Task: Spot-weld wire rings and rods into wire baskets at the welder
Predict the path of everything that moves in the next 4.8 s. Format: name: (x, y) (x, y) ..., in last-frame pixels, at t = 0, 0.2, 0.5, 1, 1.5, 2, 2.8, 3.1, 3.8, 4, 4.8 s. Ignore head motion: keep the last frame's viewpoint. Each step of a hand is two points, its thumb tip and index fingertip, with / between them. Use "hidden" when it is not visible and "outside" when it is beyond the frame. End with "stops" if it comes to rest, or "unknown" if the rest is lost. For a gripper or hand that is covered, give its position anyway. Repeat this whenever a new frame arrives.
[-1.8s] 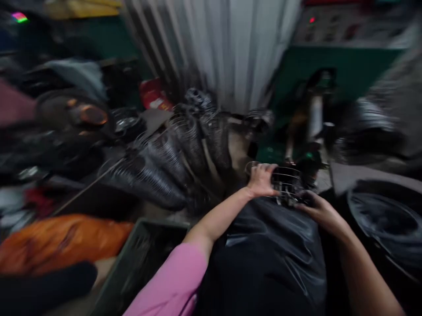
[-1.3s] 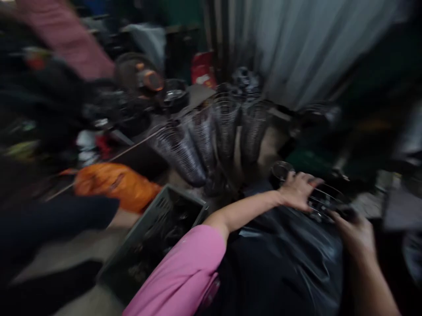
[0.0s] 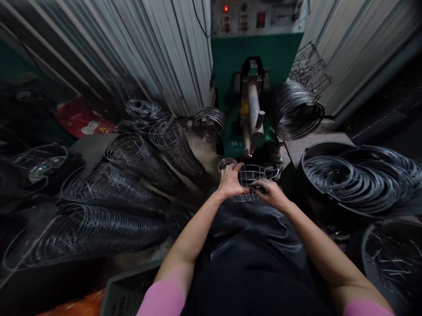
round wire grid jig: (251, 182) (250, 179) (248, 172) (248, 168) (249, 162) (247, 162) (244, 171) (248, 178) (253, 180) (251, 182) (249, 175)
shallow wire ring basket: (251, 179) (250, 177) (248, 169) (248, 165) (248, 160) (247, 160) (244, 169) (248, 176) (253, 178) (252, 181) (249, 173)
left hand: (248, 190)/(244, 165) (247, 186)/(242, 162) (246, 180)/(242, 157) (249, 172)/(243, 151) (248, 166)/(242, 146) (250, 160)/(242, 142) (236, 179)/(226, 159) (244, 189)/(231, 164) (251, 192)/(246, 166) (251, 194)/(245, 167) (247, 185)/(240, 160)
right hand: (254, 189)/(249, 187) (254, 185)/(247, 184) (252, 177)/(245, 177) (253, 169)/(246, 168) (258, 162)/(256, 164) (256, 155)/(256, 157) (292, 192)/(291, 192) (290, 207)/(288, 206) (263, 186)/(259, 181) (259, 187)/(254, 186) (252, 182)/(247, 181)

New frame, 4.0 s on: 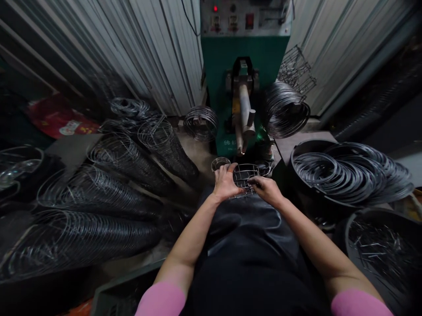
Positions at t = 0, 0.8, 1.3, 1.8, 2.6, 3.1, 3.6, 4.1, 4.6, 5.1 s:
round wire grid jig: (245, 179) (243, 173) (242, 167) (240, 163) (243, 158) (244, 164) (246, 169) (247, 175) (245, 172) (245, 169)
shallow wire ring basket: (245, 177) (243, 171) (241, 165) (240, 161) (242, 158) (244, 163) (245, 168) (247, 173) (245, 170) (245, 167)
left hand: (245, 190)/(238, 164) (240, 182)/(233, 158) (241, 172)/(234, 150) (242, 165)/(231, 145) (241, 158)/(230, 139) unknown
right hand: (252, 183)/(247, 182) (245, 178)/(241, 178) (245, 166)/(241, 167) (246, 161)/(245, 155) (263, 196)/(261, 198) unknown

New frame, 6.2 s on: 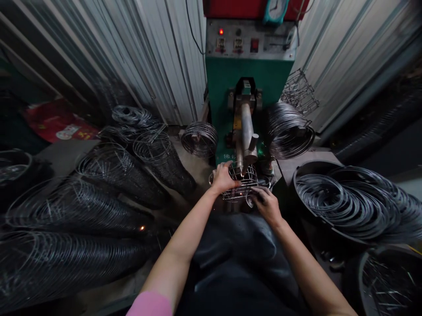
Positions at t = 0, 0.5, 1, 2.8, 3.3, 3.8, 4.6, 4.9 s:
handful of short metal rods: hidden hidden hidden outside (395, 284) (369, 290) (341, 251) (285, 221)
left hand: (240, 183)/(232, 162) (238, 180)/(228, 158) (206, 213)/(200, 205) (214, 213)/(207, 204) (214, 213)/(208, 205) (216, 215)/(210, 205) (218, 212)/(212, 203) (216, 200)/(207, 191)
right hand: (253, 195)/(249, 188) (286, 228)/(281, 223) (409, 310)/(406, 304) (421, 267)/(410, 266) unknown

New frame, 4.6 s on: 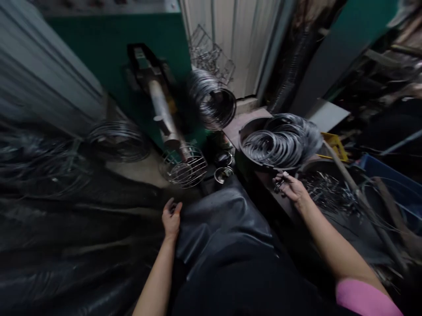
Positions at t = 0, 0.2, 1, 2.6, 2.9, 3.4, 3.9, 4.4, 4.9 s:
round wire grid jig: (184, 167) (184, 167) (183, 162) (181, 172) (166, 171) (141, 189) (138, 206) (141, 207) (138, 223)
shallow wire ring basket: (183, 167) (183, 167) (181, 163) (176, 175) (102, 259) (68, 311) outside outside outside
handful of short metal rods: (280, 180) (240, 180) (234, 180) hidden hidden hidden hidden hidden hidden
left hand: (179, 203)/(172, 198) (171, 194)/(160, 189) (175, 177)/(153, 162) (165, 189)/(169, 187) (80, 275)/(103, 264) outside outside outside outside
right hand: (281, 173)/(281, 172) (240, 180)/(240, 177) (233, 176)/(235, 174) (185, 149)/(191, 149) (179, 164)/(190, 167) (148, 175)/(161, 175) (138, 189)/(155, 186) (152, 194)/(164, 193) (157, 206)/(166, 206)

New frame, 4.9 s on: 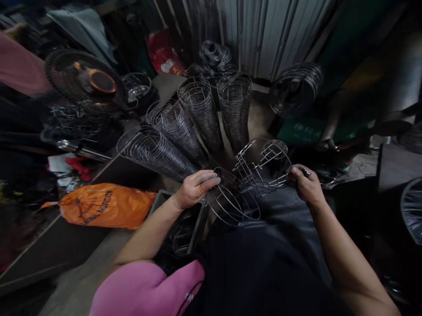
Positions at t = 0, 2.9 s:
round wire grid jig: (262, 164) (289, 190)
left hand: (209, 186)/(221, 181) (245, 165)/(250, 159)
right hand: (291, 168)/(289, 173) (325, 201)/(318, 209)

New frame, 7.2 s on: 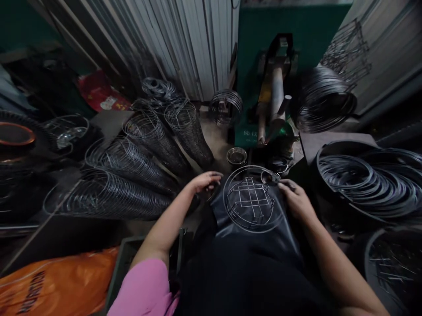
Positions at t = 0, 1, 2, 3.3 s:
left hand: (223, 177)/(224, 176) (230, 197)/(231, 188) (233, 222)/(230, 191) (234, 196)/(232, 188)
right hand: (280, 184)/(280, 184) (271, 197)/(268, 193) (269, 203)/(266, 196) (274, 199)/(271, 193)

